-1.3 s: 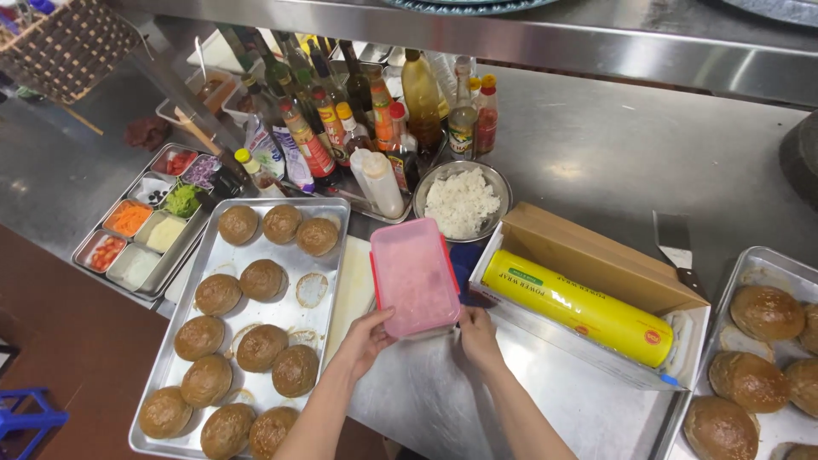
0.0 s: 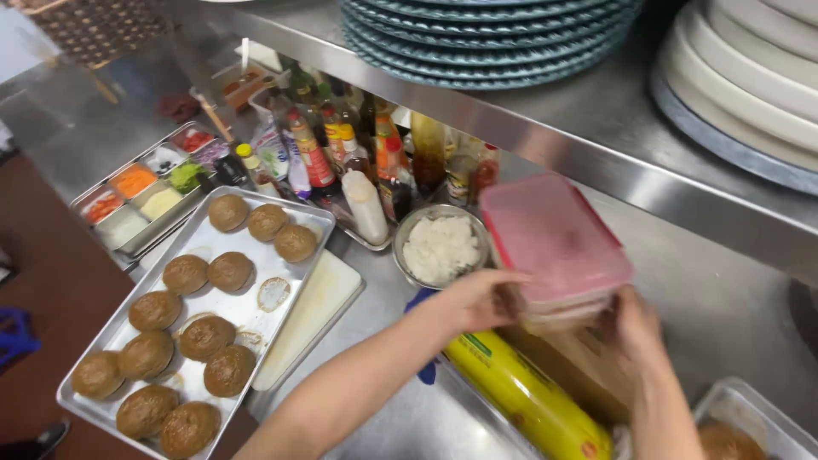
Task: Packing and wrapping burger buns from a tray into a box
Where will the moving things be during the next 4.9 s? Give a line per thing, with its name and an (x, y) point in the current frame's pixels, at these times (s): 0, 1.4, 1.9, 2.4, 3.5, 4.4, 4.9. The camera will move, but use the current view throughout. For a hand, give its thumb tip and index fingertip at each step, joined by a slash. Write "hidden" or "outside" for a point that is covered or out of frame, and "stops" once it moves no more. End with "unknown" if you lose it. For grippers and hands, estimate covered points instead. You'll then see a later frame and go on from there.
metal baking tray of buns: (202, 322) (169, 328) (121, 376) (185, 389) stops
cling film box with yellow roll: (537, 390) (539, 392) (525, 411) (532, 392) (521, 400) (521, 396) (526, 395)
metal baking tray of buns: (748, 428) (748, 428) (748, 428) (748, 428) outside outside outside
left hand: (534, 280)/(529, 281) (177, 429)/(197, 421) outside (177, 422)/(157, 402) (426, 392)/(425, 388) (455, 391)/(442, 382) (450, 381)/(447, 384)
right hand: (615, 284)/(604, 290) (492, 441)/(519, 436) (468, 447)/(506, 449) (499, 447)/(520, 427) outside outside outside

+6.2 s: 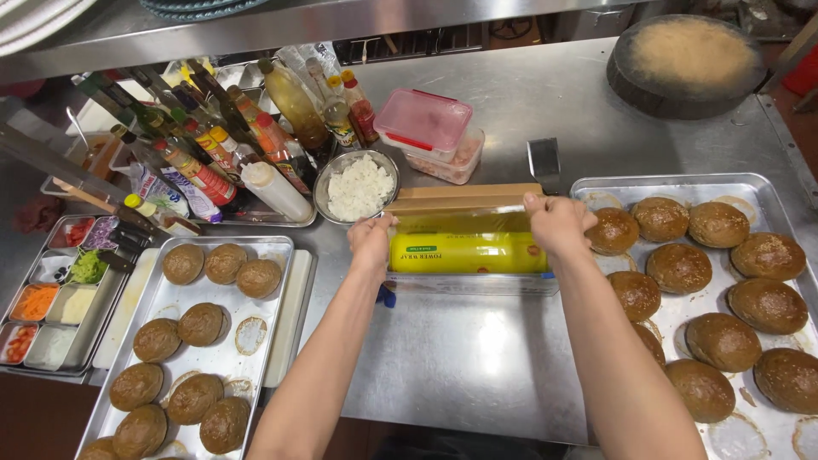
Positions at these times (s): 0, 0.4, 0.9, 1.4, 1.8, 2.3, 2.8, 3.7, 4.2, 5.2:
brown burger bun: (612, 230) (612, 230) (612, 230) (612, 230) (612, 230) (597, 223) (640, 252) (545, 379) (511, 366) (448, 342)
sheet of clear cling film: (460, 225) (464, 346) (461, 368) (468, 370) (467, 368) (467, 368) (467, 368) (467, 368) (467, 368) (452, 359)
left hand: (395, 220)/(389, 222) (328, 369)/(339, 385) (403, 437)/(400, 447) (409, 435)/(395, 446) (405, 432)/(383, 445) (365, 406)/(365, 418) (549, 287)/(542, 272) (543, 292)/(541, 284) (565, 287)/(550, 282) (415, 302)/(417, 305)
right hand: (531, 195)/(529, 208) (596, 370)/(589, 389) (516, 459)/outside (515, 452)/(534, 457) (588, 354)/(594, 359) (617, 197)/(641, 229) (650, 238)/(659, 243) (582, 365)/(546, 353) (450, 361)/(459, 342) (453, 392)/(424, 354)

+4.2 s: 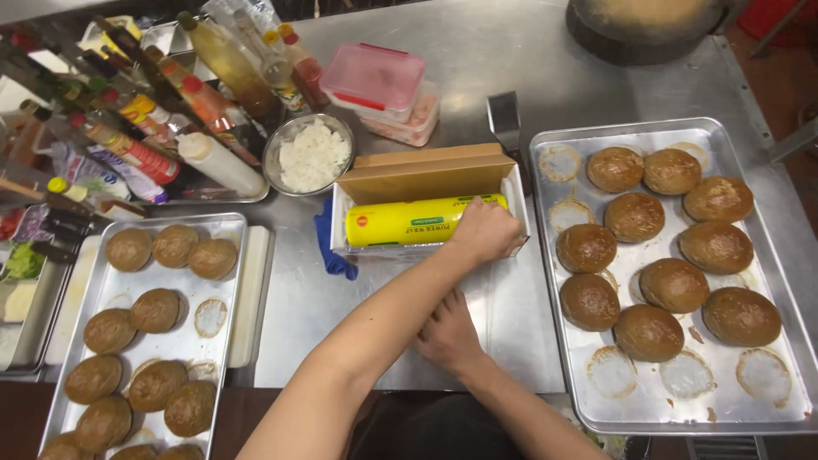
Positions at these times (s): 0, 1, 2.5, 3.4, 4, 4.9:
brown burger bun: (470, 322) (408, 305) (425, 310) (436, 413) (410, 375) (431, 313)
sheet of clear cling film: (435, 326) (415, 321) (423, 328) (434, 415) (419, 368) (431, 313)
left hand: (521, 241)/(508, 237) (372, 267)/(376, 270) (426, 314)/(418, 282) (373, 440)/(389, 428) (359, 348)/(397, 342) (403, 281)/(421, 275)
right hand: (408, 322)/(416, 303) (414, 352)/(382, 318) (415, 355)/(418, 322) (445, 392)/(439, 386) (373, 400)/(424, 355) (462, 279)/(442, 275)

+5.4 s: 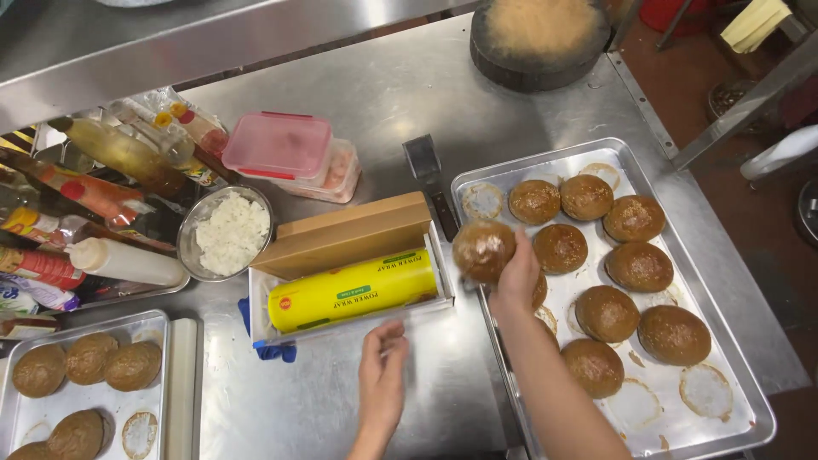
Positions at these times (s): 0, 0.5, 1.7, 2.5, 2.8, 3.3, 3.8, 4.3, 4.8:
cling film box with yellow roll: (350, 281) (350, 281) (350, 281) (345, 287) (344, 283) (347, 299) stops
brown burger bun: (484, 250) (485, 207) (476, 197) stops
brown burger bun: (534, 201) (534, 201) (536, 365) (530, 454) outside stops
sheet of clear cling film: (484, 250) (485, 207) (476, 197) stops
sheet of clear cling film: hidden hidden hidden hidden (352, 296) (332, 248) (348, 440) (383, 393) (384, 396)
left hand: (399, 341)/(400, 326) (335, 410)/(350, 409) (287, 434)/(300, 428) (299, 316)/(275, 316) (290, 306)/(275, 310) (235, 277)/(243, 281) outside outside outside
right hand: (515, 232)/(502, 231) (491, 198)/(510, 217) (516, 390)/(530, 329) (374, 303)/(405, 287) (380, 286)/(394, 287) (366, 224)/(376, 235) outside outside outside

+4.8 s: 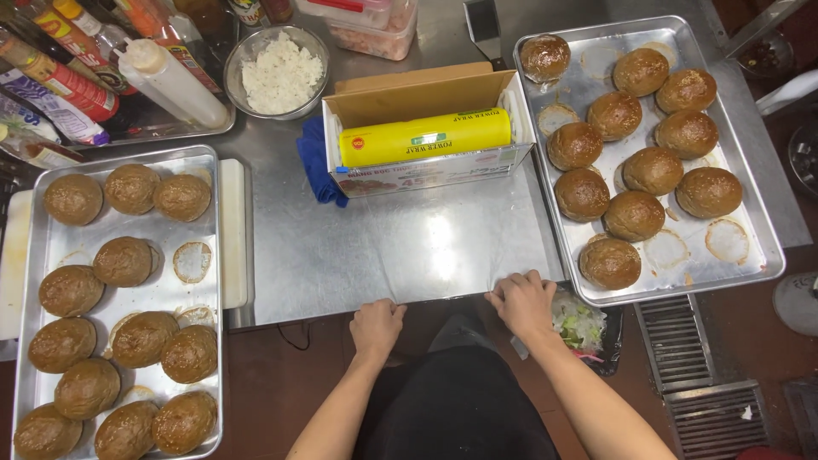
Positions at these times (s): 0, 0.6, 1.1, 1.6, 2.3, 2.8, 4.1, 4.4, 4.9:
brown burger bun: (610, 263) (610, 257) (603, 253) (430, 198) (438, 200) (434, 207) (447, 212) (451, 211) (438, 224)
left hand: (400, 309)/(392, 314) (352, 271)/(348, 275) (344, 187)/(332, 170) (356, 198)/(332, 161) (425, 200)/(401, 151) (516, 181)/(511, 156) (450, 197)/(431, 186) (458, 200)/(438, 186) (425, 207)/(437, 201)
right hand: (491, 297)/(500, 299) (578, 261)/(608, 262) (576, 252)/(640, 250) (425, 226)/(420, 203) (432, 236)/(424, 224) (437, 240)/(425, 233) (490, 196)/(513, 177) (448, 172)/(435, 167) (433, 259)/(433, 213)

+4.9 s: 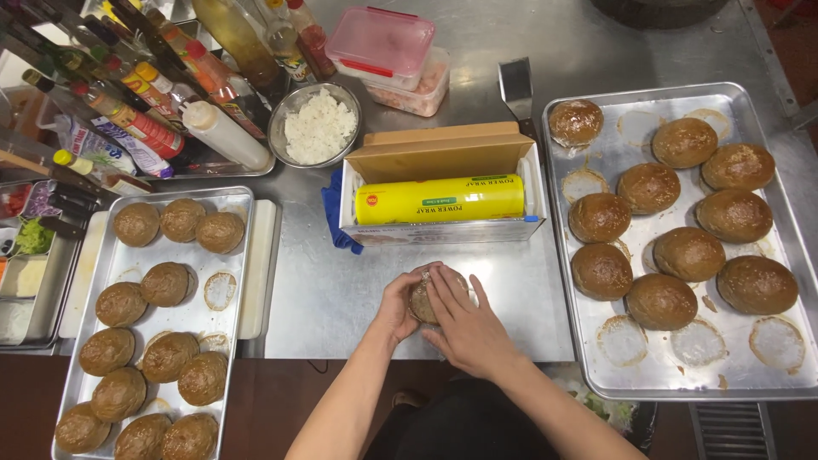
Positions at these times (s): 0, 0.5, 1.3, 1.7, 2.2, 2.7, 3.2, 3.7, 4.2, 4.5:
brown burger bun: (432, 294) (466, 320) (430, 416) (345, 393) (381, 356) (481, 284) (655, 134) (635, 95) (639, 98) (642, 106)
sheet of clear cling film: (437, 294) (467, 316) (445, 390) (365, 367) (392, 345) (479, 285) (651, 140) (633, 99) (639, 99) (642, 106)
left hand: (424, 273)/(439, 266) (480, 331)/(478, 300) (406, 411)/(417, 349) (332, 325)/(370, 327) (361, 303)/(375, 300) (465, 249)/(473, 250) (501, 208)/(507, 205) (400, 278)/(409, 281) (336, 305)/(348, 297) (329, 286)/(337, 293)
right hand: (420, 332)/(425, 284) (484, 292)/(459, 304) (422, 410)/(452, 355) (355, 383)/(384, 337) (405, 296)/(385, 302) (510, 261)/(499, 242) (684, 123)/(671, 126) (651, 92)/(668, 109) (641, 111)/(648, 114) (564, 190)/(557, 183)

